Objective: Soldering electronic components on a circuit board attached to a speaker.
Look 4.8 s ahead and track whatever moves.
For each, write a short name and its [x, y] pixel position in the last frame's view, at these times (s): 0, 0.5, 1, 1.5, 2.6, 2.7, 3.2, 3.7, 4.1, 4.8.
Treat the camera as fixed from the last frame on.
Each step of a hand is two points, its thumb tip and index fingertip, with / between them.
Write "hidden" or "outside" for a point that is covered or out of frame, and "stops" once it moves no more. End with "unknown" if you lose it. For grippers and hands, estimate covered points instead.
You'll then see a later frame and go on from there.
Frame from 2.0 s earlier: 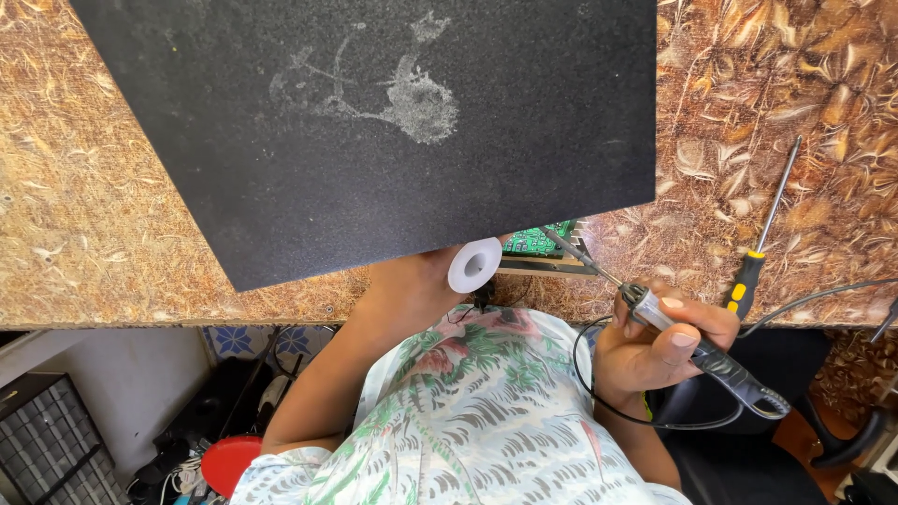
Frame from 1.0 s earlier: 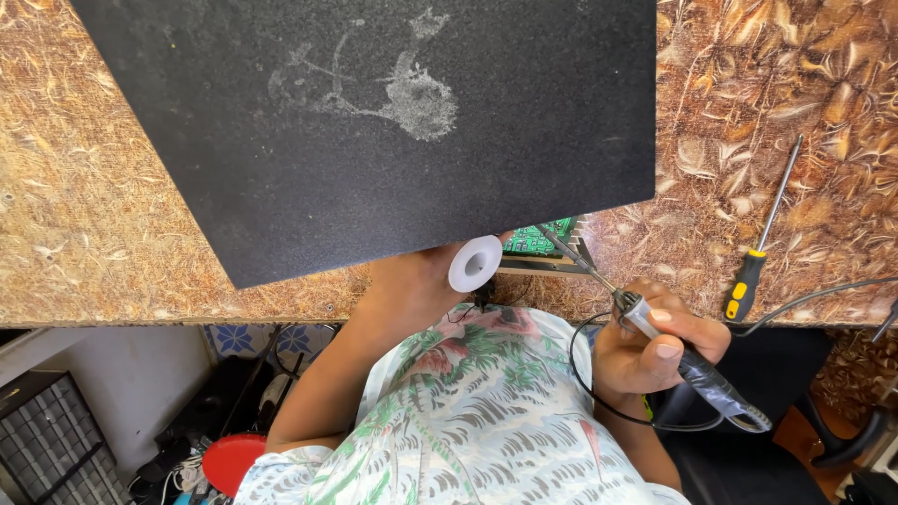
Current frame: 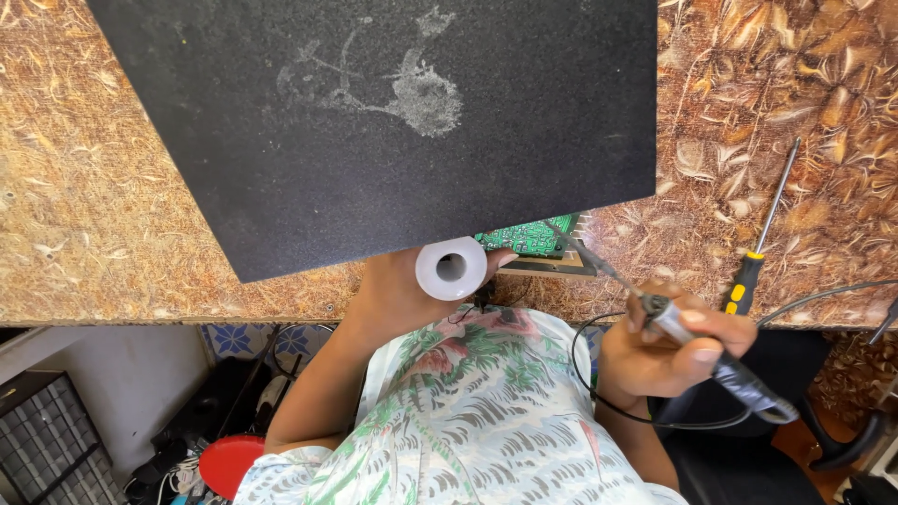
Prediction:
soldering iron with taped handle: [669, 320] [741, 313] [638, 339] [601, 330] outside outside outside [782, 237] [710, 164] [679, 112]
white solder wire spool: [450, 267] [439, 277] [430, 302] [431, 307] [448, 271] [445, 265] [431, 248] [448, 243] [454, 242] [457, 240]
left hand: [491, 267]/[468, 265] [485, 278]/[482, 259] [486, 321]/[479, 314] [484, 326]/[468, 316] [481, 264]/[477, 256] [473, 260]/[471, 252] [493, 255]/[475, 243] [500, 248]/[473, 231] [496, 241]/[475, 229] [466, 229]/[474, 236]
right hand: [709, 353]/[687, 323] [765, 352]/[738, 312] [538, 327]/[578, 340] [498, 327]/[509, 346] outside/[771, 431] outside/[788, 427] outside [867, 255]/[797, 231] [779, 130]/[725, 145] [736, 51]/[684, 86]

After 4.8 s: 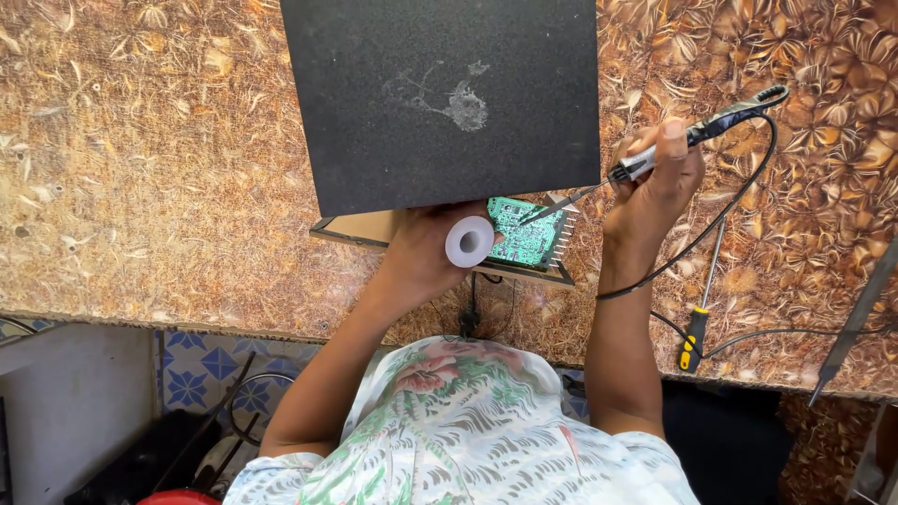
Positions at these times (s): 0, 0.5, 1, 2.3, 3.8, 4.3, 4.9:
right hand: [674, 124]/[642, 147] [675, 120]/[636, 149] [675, 126]/[640, 152] [673, 133]/[637, 157] [668, 129]/[636, 150] [665, 129]/[631, 148] [662, 133]/[627, 159]

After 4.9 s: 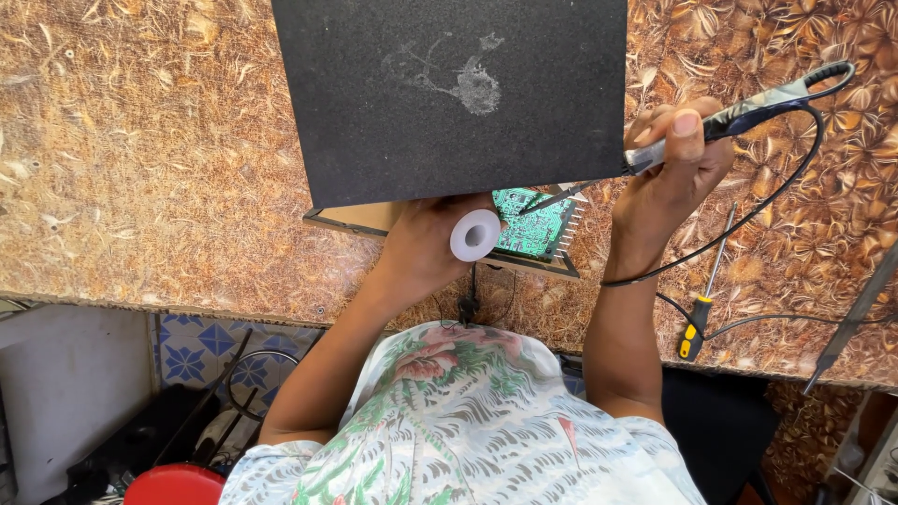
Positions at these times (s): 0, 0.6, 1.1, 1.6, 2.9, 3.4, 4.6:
right hand: [686, 117]/[645, 144] [687, 119]/[647, 144] [693, 112]/[663, 146] [684, 114]/[655, 147] [679, 118]/[649, 153] [686, 117]/[659, 146] [678, 121]/[647, 154]

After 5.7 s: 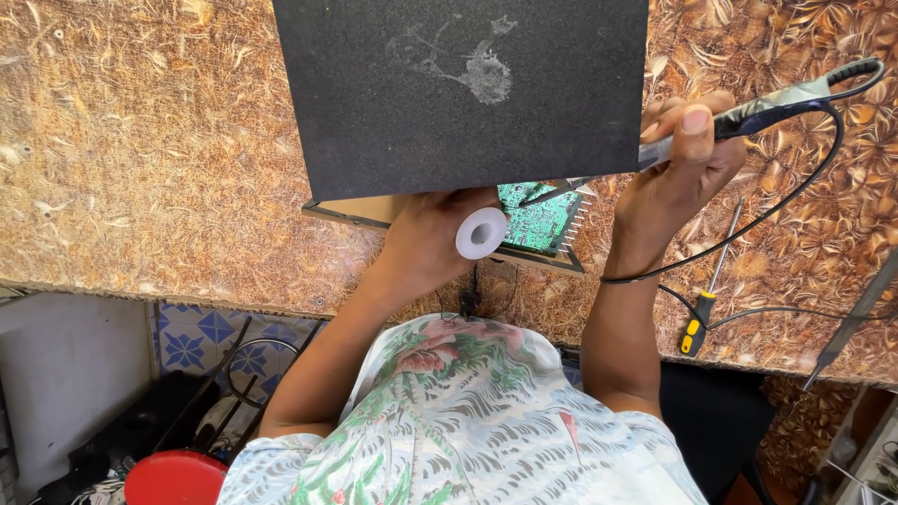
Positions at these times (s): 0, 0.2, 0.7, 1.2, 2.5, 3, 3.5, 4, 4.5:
soldering iron with taped handle: [657, 151] [658, 152] [667, 151] [662, 157] [665, 159] [661, 157] [660, 159] [779, 197] [793, 247]
left hand: [471, 234]/[489, 217] [471, 234]/[489, 215] [476, 240]/[490, 216] [467, 240]/[485, 216] [471, 236]/[488, 212] [472, 235]/[489, 211] [475, 232]/[489, 211] [488, 226]/[487, 217] [480, 226]/[491, 211]
right hand: [696, 116]/[660, 148] [697, 115]/[659, 148] [712, 111]/[686, 142] [704, 119]/[670, 149] [711, 120]/[674, 150] [706, 122]/[671, 150] [705, 123]/[673, 149] [833, 190]/[774, 198] [832, 254]/[811, 261]

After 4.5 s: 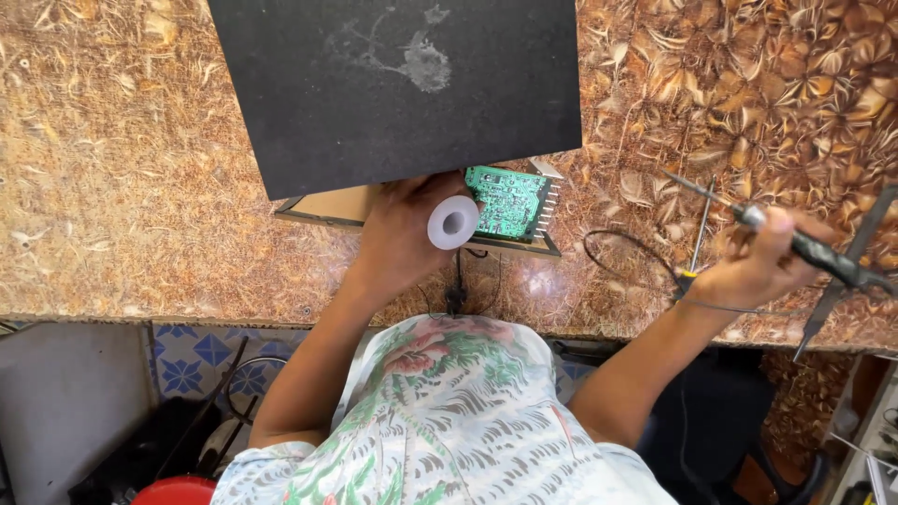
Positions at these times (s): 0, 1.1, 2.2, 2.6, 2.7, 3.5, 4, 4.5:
soldering iron with taped handle: [759, 219] [617, 248] [591, 261] [571, 285] [568, 286] [564, 288] [548, 301] [558, 304]
right hand: [796, 222]/[778, 232] [650, 251]/[646, 244] [606, 263]/[621, 260] [571, 299]/[587, 290] [566, 303]/[584, 292] [570, 305]/[582, 294] [534, 321]/[549, 310] [553, 329]/[565, 313]

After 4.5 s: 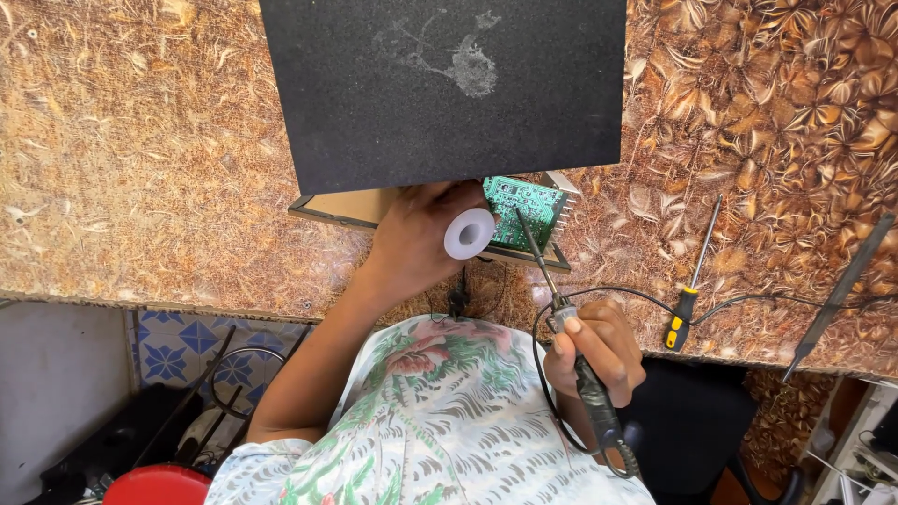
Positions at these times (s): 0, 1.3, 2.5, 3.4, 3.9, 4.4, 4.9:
soldering iron with taped handle: [567, 318] [557, 319] [719, 418] outside [574, 375] [557, 339] [554, 329]
white solder wire spool: [469, 233] [471, 234] [473, 249] [469, 250] [446, 247] [440, 237] [442, 238]
left hand: [474, 217]/[484, 219] [475, 219]/[484, 221] [523, 244]/[500, 240] [522, 239]/[500, 233] [506, 231]/[479, 231] [493, 217]/[473, 220] [498, 215]/[479, 218]
right hand: [560, 342]/[573, 327] [550, 336]/[556, 323] [726, 428]/[703, 420] outside [559, 397]/[555, 389] [545, 361]/[531, 347] [543, 347]/[528, 336]

